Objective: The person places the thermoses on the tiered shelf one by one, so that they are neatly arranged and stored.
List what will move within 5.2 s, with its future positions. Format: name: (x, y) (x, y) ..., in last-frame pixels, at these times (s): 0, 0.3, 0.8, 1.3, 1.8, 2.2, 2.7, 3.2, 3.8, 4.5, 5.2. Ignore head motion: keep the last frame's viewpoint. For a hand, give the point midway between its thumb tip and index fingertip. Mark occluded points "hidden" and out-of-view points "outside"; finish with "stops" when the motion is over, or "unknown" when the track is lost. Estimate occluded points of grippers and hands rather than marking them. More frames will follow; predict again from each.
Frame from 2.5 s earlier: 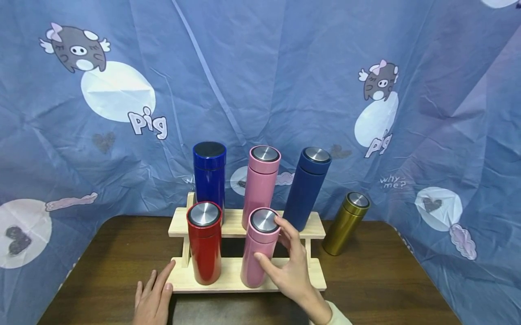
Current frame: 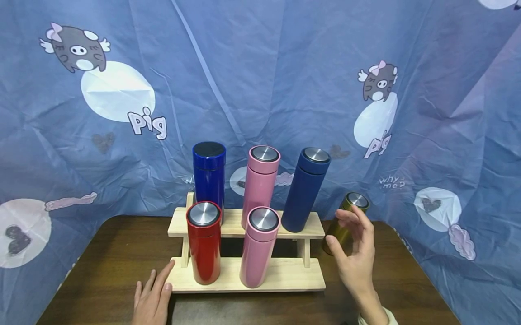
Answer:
gold thermos: (344, 224) (344, 224) (344, 224) (344, 224) (344, 224) (345, 224) (345, 225) (348, 229) (352, 229) (343, 237) (315, 245)
right hand: (334, 217) (342, 214) (354, 209) (354, 208) (348, 204) (346, 206) (347, 207) (351, 212) (357, 213) (348, 220) (320, 226)

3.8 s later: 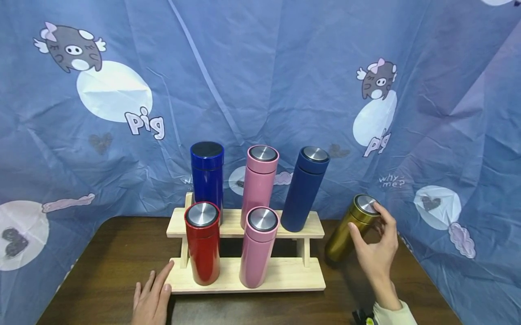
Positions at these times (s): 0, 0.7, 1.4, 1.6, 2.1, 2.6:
gold thermos: (352, 228) (342, 237) (315, 245) (310, 246) (304, 249) (304, 248)
right hand: (356, 212) (348, 219) (319, 226) (314, 227) (307, 230) (308, 229)

